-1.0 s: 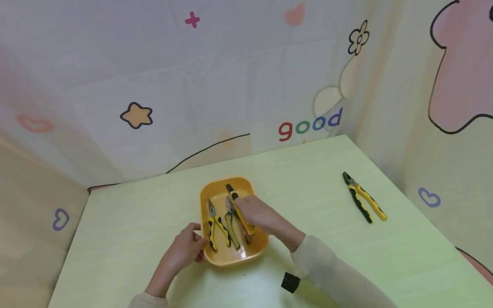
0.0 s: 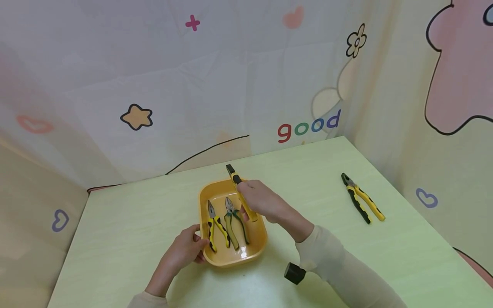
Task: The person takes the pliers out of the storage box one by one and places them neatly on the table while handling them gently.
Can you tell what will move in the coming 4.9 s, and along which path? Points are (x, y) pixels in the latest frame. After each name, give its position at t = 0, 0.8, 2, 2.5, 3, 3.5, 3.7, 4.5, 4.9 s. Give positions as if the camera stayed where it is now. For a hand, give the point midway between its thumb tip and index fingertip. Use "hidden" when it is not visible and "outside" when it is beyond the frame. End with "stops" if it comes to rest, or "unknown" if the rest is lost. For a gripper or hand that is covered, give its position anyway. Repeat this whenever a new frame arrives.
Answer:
yellow and black combination pliers: (242, 193) (244, 183) (245, 172) (248, 167) (251, 164) (256, 163) (258, 162) (262, 164) (265, 165)
right hand: (242, 192) (245, 184) (245, 175) (249, 169) (251, 167) (256, 167) (257, 167) (262, 169) (263, 165)

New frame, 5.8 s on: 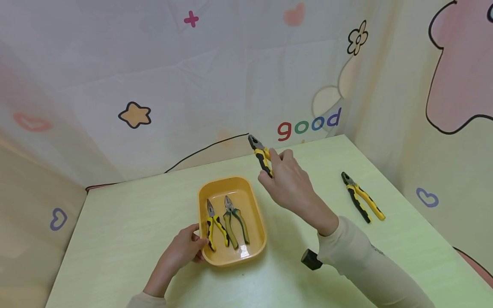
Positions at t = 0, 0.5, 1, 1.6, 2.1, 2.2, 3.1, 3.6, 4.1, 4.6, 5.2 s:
yellow and black combination pliers: (268, 165) (272, 167) (278, 168) (286, 166) (295, 167) (297, 166) (310, 165) (314, 164) (320, 163) (329, 161) (339, 160)
right hand: (268, 159) (274, 162) (280, 163) (286, 162) (294, 162) (296, 162) (306, 161) (312, 160) (316, 159) (324, 158) (333, 157)

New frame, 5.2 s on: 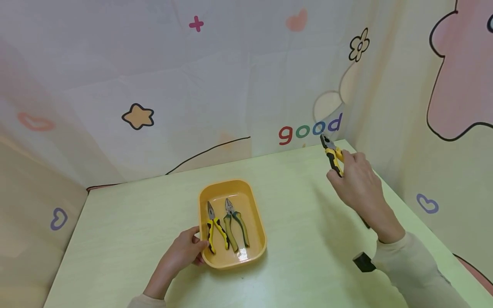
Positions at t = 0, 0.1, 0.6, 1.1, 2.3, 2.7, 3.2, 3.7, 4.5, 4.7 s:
yellow and black combination pliers: (340, 164) (342, 163) (347, 163) (352, 163) (348, 169) (348, 170) (346, 173) (344, 177) (342, 182) (344, 184)
right hand: (334, 161) (335, 161) (340, 160) (345, 160) (341, 165) (340, 167) (338, 170) (337, 173) (335, 178) (336, 179)

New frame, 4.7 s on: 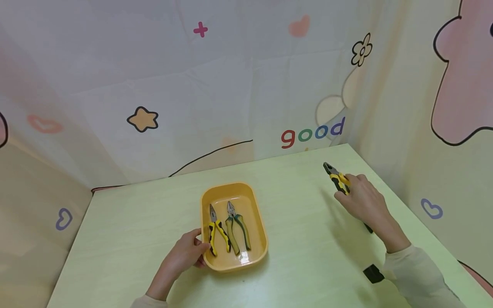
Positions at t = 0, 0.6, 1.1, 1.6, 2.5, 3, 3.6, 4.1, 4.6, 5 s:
yellow and black combination pliers: (346, 187) (346, 191) (346, 195) (346, 200) (342, 201) (342, 202) stops
right hand: (338, 182) (338, 187) (338, 189) (338, 196) (335, 197) (334, 199) (334, 198) (334, 200) stops

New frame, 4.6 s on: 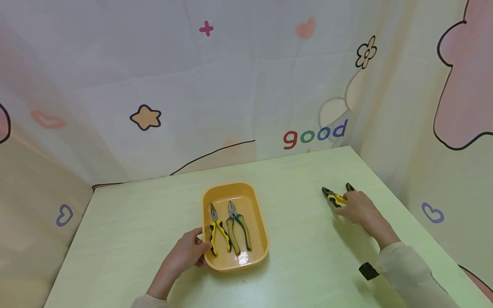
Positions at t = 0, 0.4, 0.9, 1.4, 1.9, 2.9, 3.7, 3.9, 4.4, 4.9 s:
right hand: (336, 204) (336, 205) (337, 208) (336, 207) (336, 208) (337, 211) (337, 213) (336, 213) (334, 215) (334, 216)

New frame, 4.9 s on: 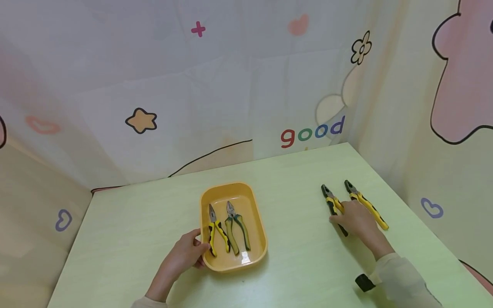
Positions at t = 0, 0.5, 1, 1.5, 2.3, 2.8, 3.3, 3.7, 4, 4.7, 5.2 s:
right hand: (333, 214) (332, 214) (332, 213) (332, 210) (327, 196) (321, 191) (318, 189) (315, 188) (311, 188) (296, 191) (282, 194)

